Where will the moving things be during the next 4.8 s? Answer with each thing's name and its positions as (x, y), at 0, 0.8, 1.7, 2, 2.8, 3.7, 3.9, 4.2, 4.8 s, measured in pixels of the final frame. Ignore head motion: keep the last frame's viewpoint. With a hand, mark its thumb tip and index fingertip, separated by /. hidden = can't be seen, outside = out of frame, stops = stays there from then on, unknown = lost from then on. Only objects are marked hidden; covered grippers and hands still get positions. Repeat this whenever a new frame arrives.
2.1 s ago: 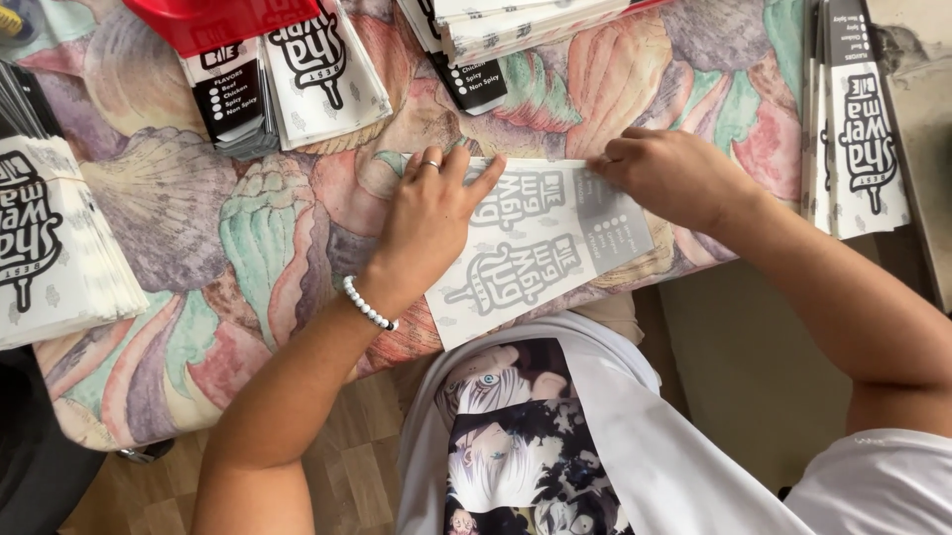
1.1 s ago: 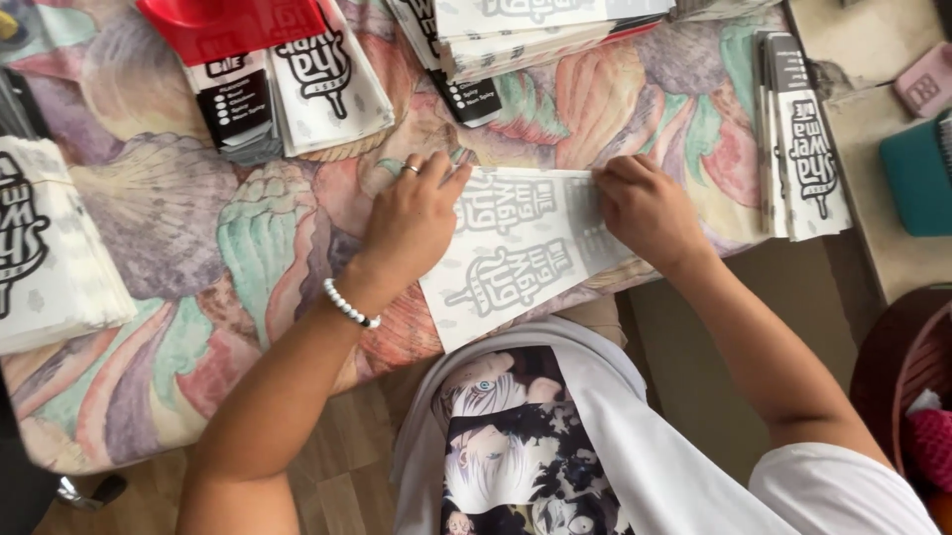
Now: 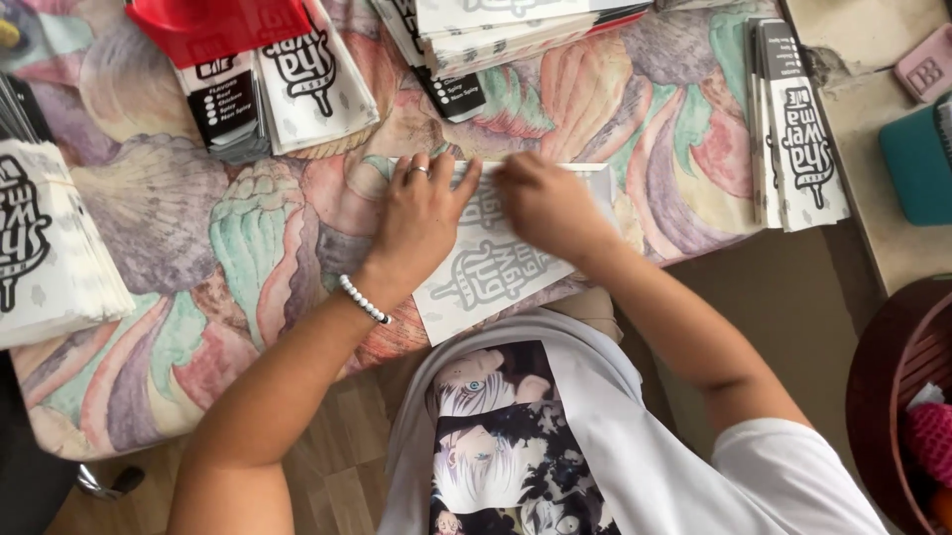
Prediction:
printed shawarma paper wrapper: (506, 241) (496, 245) (513, 136) (547, 209) (517, 180) (543, 206) (540, 201) stops
left hand: (453, 189)/(475, 168) (500, 211)/(503, 159) (463, 177)/(455, 165) (390, 293)/(432, 202) (407, 185)/(419, 178) (445, 266)/(455, 259) (450, 271)/(458, 260) (443, 264)/(456, 259) (438, 269)/(456, 267)
right hand: (508, 191)/(502, 192) (589, 192)/(577, 178) (576, 164)/(587, 129) (633, 155)/(631, 150) (534, 179)/(526, 174) (524, 252)/(515, 249) (520, 245)/(515, 245) (516, 248)/(514, 248) (554, 239)/(551, 238)

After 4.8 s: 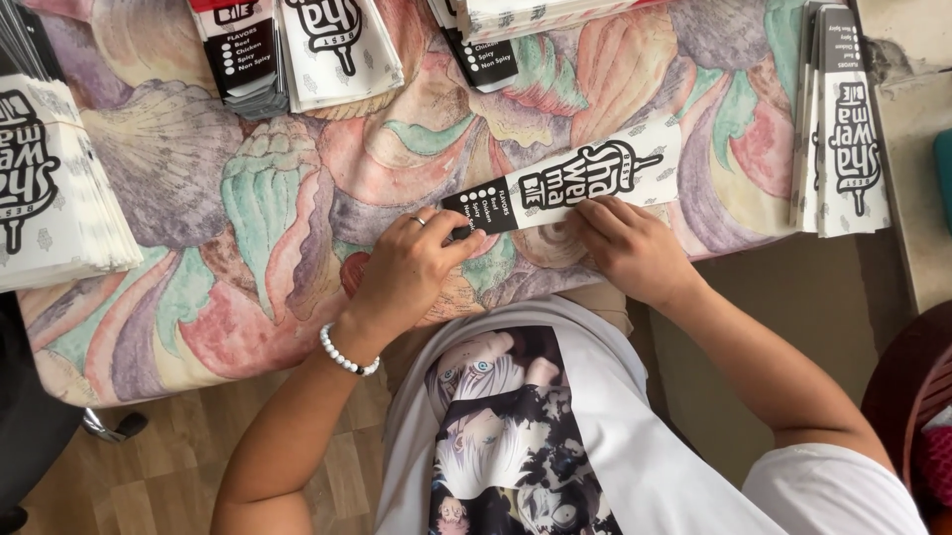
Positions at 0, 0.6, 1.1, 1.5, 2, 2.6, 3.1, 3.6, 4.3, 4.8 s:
left hand: (456, 244)/(474, 243) (468, 231)/(486, 236) (455, 239)/(485, 239) (457, 236)/(484, 240) (460, 233)/(478, 246) (459, 237)/(483, 237) (465, 236)/(489, 235) (466, 238)/(494, 231) (483, 229)/(501, 221) (466, 230)/(501, 221)
right hand: (580, 222)/(577, 221) (618, 221)/(610, 217) (622, 220)/(616, 213) (642, 218)/(627, 209) (639, 212)/(635, 208) (656, 214)/(642, 208) (595, 207)/(586, 201) (564, 223)/(560, 220) (535, 196)/(519, 182) (615, 144)/(598, 139)

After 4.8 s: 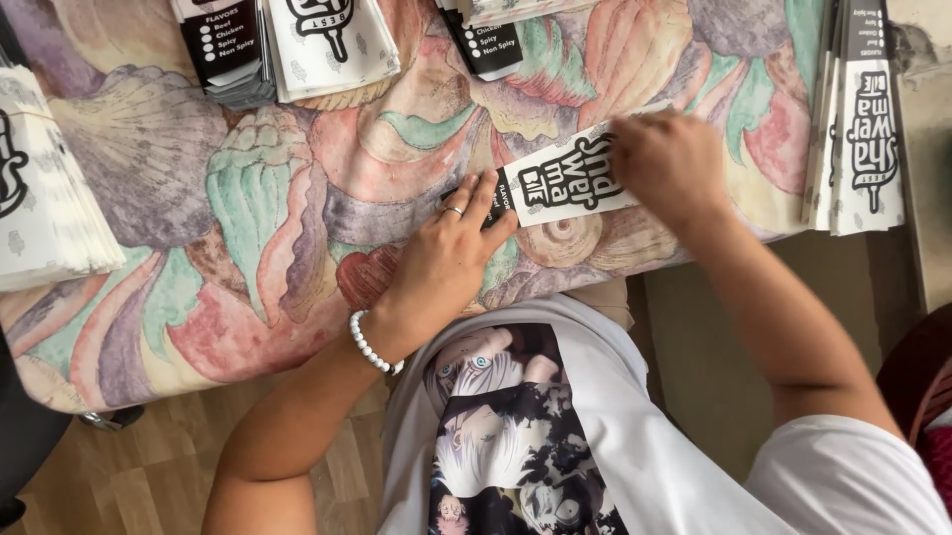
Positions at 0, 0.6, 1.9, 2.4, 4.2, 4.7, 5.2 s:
printed shawarma paper wrapper: (570, 175) (581, 178) (584, 180) (571, 173) (834, 134) (862, 94) (862, 94)
left hand: (471, 230)/(508, 220) (489, 234)/(537, 218) (475, 231)/(505, 221) (479, 231)/(502, 222) (620, 407)/(628, 410) unknown
right hand: (627, 137)/(608, 131) (613, 222)/(608, 215) (663, 201)/(647, 168) (621, 151)/(596, 126) (892, 205)/(893, 221) outside outside

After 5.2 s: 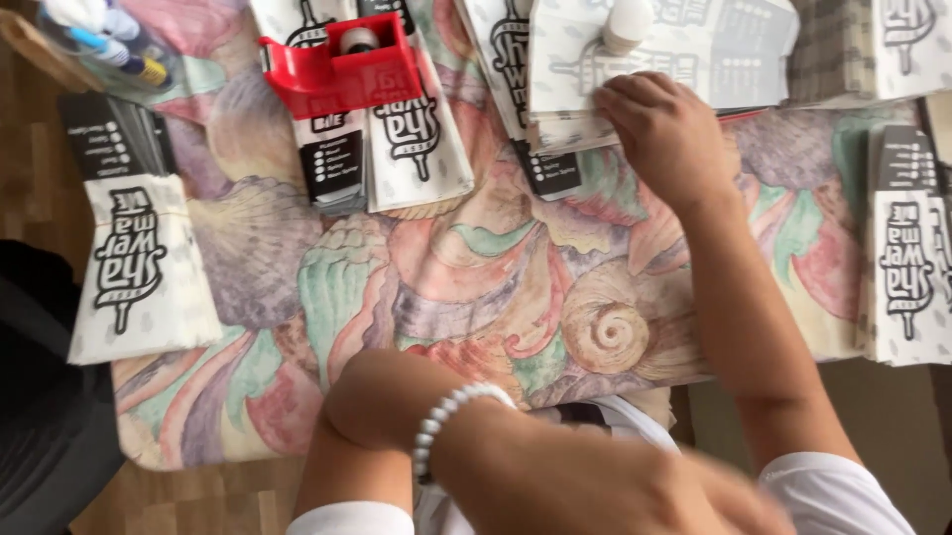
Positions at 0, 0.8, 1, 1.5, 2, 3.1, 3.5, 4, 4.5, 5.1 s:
printed shawarma paper wrapper: (654, 48) (678, 47) (677, 48) (676, 49) (672, 53) outside outside (684, 164) (653, 182) (632, 237)
small white bottle: (628, 22) (628, 22) (628, 22) (628, 22) (628, 22) (654, 7) (659, 22) (675, 31) stops
right hand: (603, 109)/(590, 96) (609, 97)/(621, 93) (612, 94)/(623, 93) (609, 91)/(624, 91) (610, 90)/(622, 92) (649, 19)/outside (644, 54)/(658, 35) (838, 121)/(755, 96) (722, 177)/(744, 160) (708, 217)/(750, 162)

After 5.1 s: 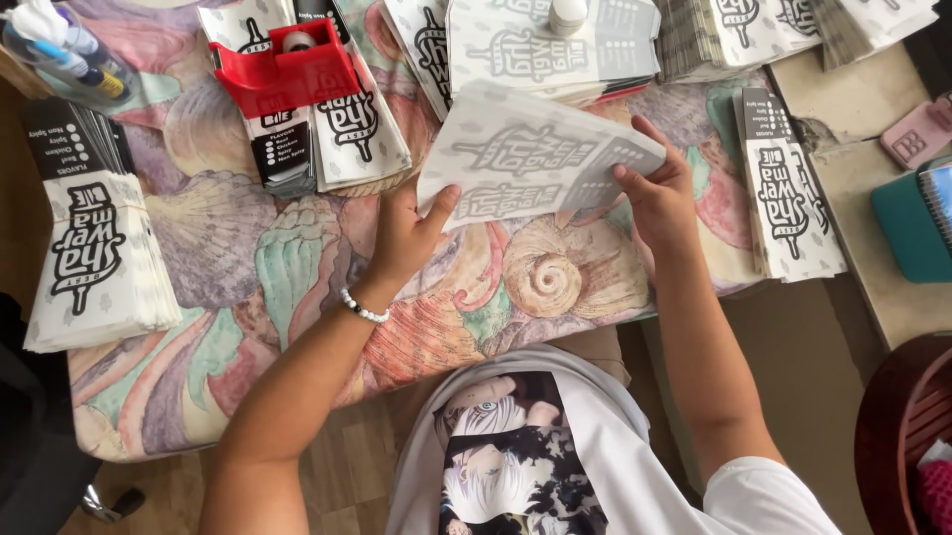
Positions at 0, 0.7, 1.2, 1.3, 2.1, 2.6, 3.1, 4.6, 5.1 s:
printed shawarma paper wrapper: (535, 158) (530, 160) (513, 153) (506, 155) (501, 190) (514, 294) (516, 285) (510, 287) (509, 291)
left hand: (465, 181)/(461, 182) (453, 191)/(458, 174) (450, 189)/(460, 177) (453, 189)/(461, 174) (456, 233)/(461, 217) (441, 232)/(440, 225) (439, 229)/(439, 225) (446, 225)/(427, 236) (387, 217)/(384, 231)
right hand: (615, 168)/(641, 120) (609, 174)/(622, 131) (579, 124)/(597, 98) (551, 105)/(559, 101) (565, 132)/(568, 139) (506, 229)/(500, 225) (504, 219)/(505, 216) (517, 224)/(481, 221) (513, 226)/(466, 225)

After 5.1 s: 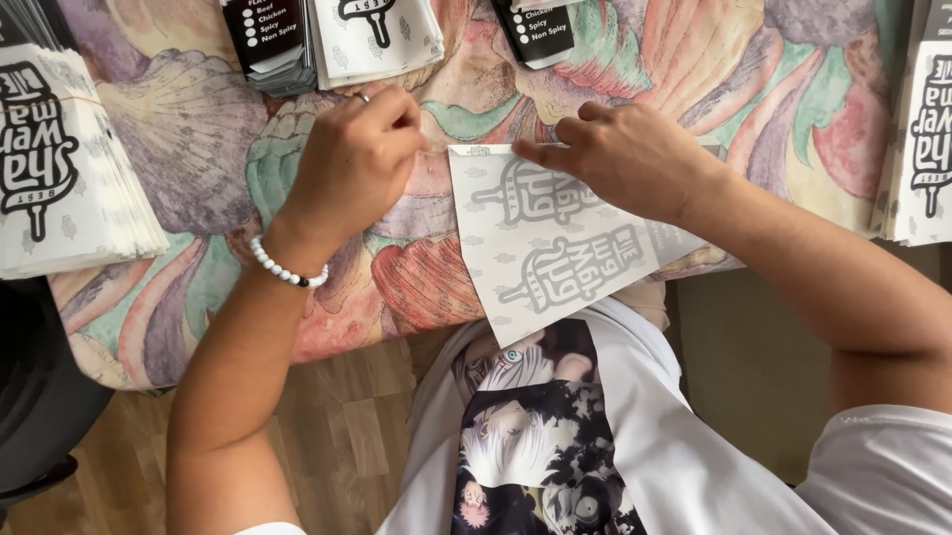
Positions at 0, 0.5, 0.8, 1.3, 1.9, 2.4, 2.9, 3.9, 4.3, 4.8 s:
printed shawarma paper wrapper: (565, 233) (593, 211) (594, 217) (585, 218) (584, 216) (588, 217) stops
left hand: (418, 127)/(414, 147) (484, 176)/(488, 145) (491, 162)/(486, 174) (488, 159)/(486, 162) (491, 126)/(509, 100) (509, 136)/(522, 128) (513, 138)/(523, 123) (506, 145)/(522, 117) (502, 153)/(547, 121) (510, 161)/(554, 127)
right hand: (581, 148)/(518, 142) (640, 117)/(587, 103) (625, 136)/(593, 112) (564, 138)/(554, 118) (544, 123)/(538, 120) (614, 129)/(600, 131) (681, 122)/(674, 125) (681, 140)/(665, 134) (674, 144)/(651, 138) (671, 147)/(624, 132)

